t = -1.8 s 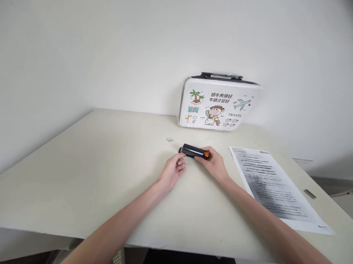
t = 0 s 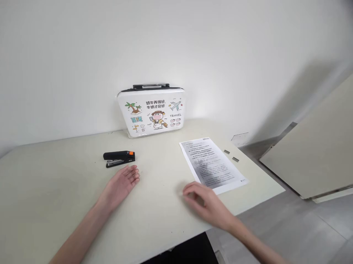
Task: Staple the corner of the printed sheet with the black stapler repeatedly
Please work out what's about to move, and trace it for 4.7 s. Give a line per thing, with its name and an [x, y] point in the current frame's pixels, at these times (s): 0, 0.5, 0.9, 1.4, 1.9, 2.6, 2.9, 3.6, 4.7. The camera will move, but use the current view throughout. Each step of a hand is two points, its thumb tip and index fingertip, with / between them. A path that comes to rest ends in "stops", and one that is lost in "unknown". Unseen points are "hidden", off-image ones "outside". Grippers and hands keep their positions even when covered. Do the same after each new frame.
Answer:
black stapler with orange button: [119, 158] [119, 158] [119, 158] [119, 158] [119, 158] [119, 158] [119, 158] [119, 158] [177, 181]
printed paper sheet: [210, 164] [210, 164] [210, 164] [210, 164] [210, 164] [208, 166] [154, 210] [115, 216] [115, 216]
left hand: [130, 167]/[135, 167] [144, 210]/[146, 214] [135, 215]/[137, 216] [133, 215]/[138, 217] [134, 214]/[138, 216] [134, 213]/[139, 216] [135, 214]/[137, 204] [111, 190]/[115, 178] [177, 187]/[174, 180]
right hand: [189, 197]/[185, 197] [180, 200]/[180, 207] [181, 202]/[183, 209] [180, 203]/[183, 211] [180, 203]/[182, 211] [212, 189]/[208, 171] [183, 231]/[175, 207] [197, 196]/[195, 198] [200, 187]/[197, 186]

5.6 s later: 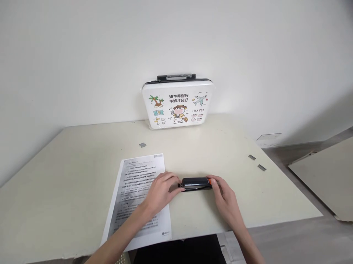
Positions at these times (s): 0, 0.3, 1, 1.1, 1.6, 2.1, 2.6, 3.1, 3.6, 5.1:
gray strip of staples: [143, 145] [143, 145] [144, 147] [144, 147] [147, 148] [172, 180] [178, 187] stops
left hand: [184, 188]/[181, 187] [173, 190]/[173, 183] [144, 148]/[144, 149] [144, 149]/[144, 150] [146, 148]/[147, 150] [172, 181]/[177, 176] [177, 188]/[181, 185] [178, 188]/[180, 185] [178, 188]/[180, 189] [177, 187]/[180, 185]

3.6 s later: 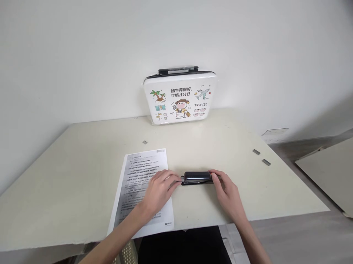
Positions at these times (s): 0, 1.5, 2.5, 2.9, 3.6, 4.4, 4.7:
printed paper sheet: [143, 190] [143, 190] [143, 190] [143, 190] [141, 194] [151, 228] [153, 231]
left hand: [179, 181]/[181, 182] [178, 180]/[181, 178] [186, 186]/[183, 180] [183, 186]/[182, 176] [150, 154]/[149, 153] [169, 176]/[168, 173] [171, 177]/[170, 175]
right hand: [214, 175]/[209, 173] [214, 175]/[209, 173] [205, 182]/[204, 174] [204, 184]/[203, 175] stops

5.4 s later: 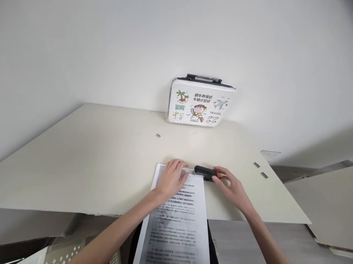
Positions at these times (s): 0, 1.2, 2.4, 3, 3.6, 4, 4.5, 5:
black stapler with orange button: [207, 173] [202, 174] [200, 173] [201, 173] [201, 173] [210, 174] [204, 176] [228, 177]
printed paper sheet: [176, 216] [176, 222] [175, 222] [175, 221] [176, 219] [175, 216] [161, 214] [170, 205]
left hand: [188, 173]/[189, 169] [193, 196]/[196, 183] [193, 197]/[196, 183] [192, 197]/[196, 183] [193, 196]/[196, 183] [192, 195]/[196, 183] [175, 185]/[179, 174] [154, 201]/[161, 176]
right hand: [214, 176]/[214, 169] [193, 157]/[190, 162] [192, 160]/[189, 162] [192, 158]/[189, 161] [191, 159]/[189, 161] [189, 162]/[188, 155] [204, 177]/[205, 174] [231, 179]/[228, 177]

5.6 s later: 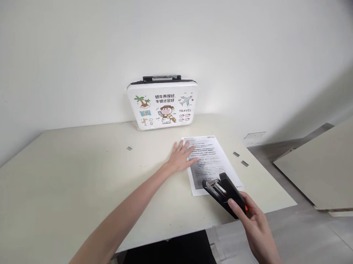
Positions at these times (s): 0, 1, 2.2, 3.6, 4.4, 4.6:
black stapler with orange button: [226, 195] [155, 191] [157, 192] [154, 162] [127, 158] [123, 158]
left hand: [198, 159]/[194, 146] [127, 194]/[134, 185] [104, 198]/[115, 189] [137, 162]/[141, 154] [130, 165]/[133, 170] [124, 163]/[130, 163]
right hand: [228, 200]/[226, 194] [168, 190]/[163, 184] [162, 199]/[164, 188] [167, 166]/[155, 164] [129, 160]/[133, 153] [129, 158]/[132, 151]

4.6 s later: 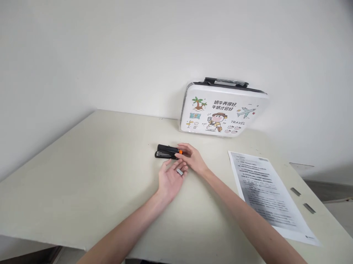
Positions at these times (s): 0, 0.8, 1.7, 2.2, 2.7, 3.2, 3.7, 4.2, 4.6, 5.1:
black stapler with orange button: [169, 152] [171, 149] [171, 149] [171, 149] [171, 149] [171, 149] [171, 149] [170, 152] [188, 155] [226, 184]
printed paper sheet: [266, 192] [266, 192] [266, 192] [266, 188] [258, 192] [197, 211] [159, 209] [161, 204] stops
gray strip of staples: [180, 172] [272, 184] [300, 196] stops
left hand: [173, 159]/[179, 161] [189, 159]/[196, 162] [192, 162]/[195, 162] [191, 161]/[194, 161] [200, 171]/[201, 173] [193, 195]/[199, 176] [154, 193]/[159, 174] [149, 185]/[146, 167] [148, 185]/[146, 169] [155, 178]/[155, 163]
right hand: [177, 154]/[179, 148] [274, 187]/[270, 186] [299, 196]/[293, 197] [260, 194]/[256, 177] [246, 198]/[244, 180] [195, 230]/[189, 205] [213, 186]/[207, 186] [177, 157]/[178, 150] [195, 162]/[196, 158] [237, 193]/[233, 186]

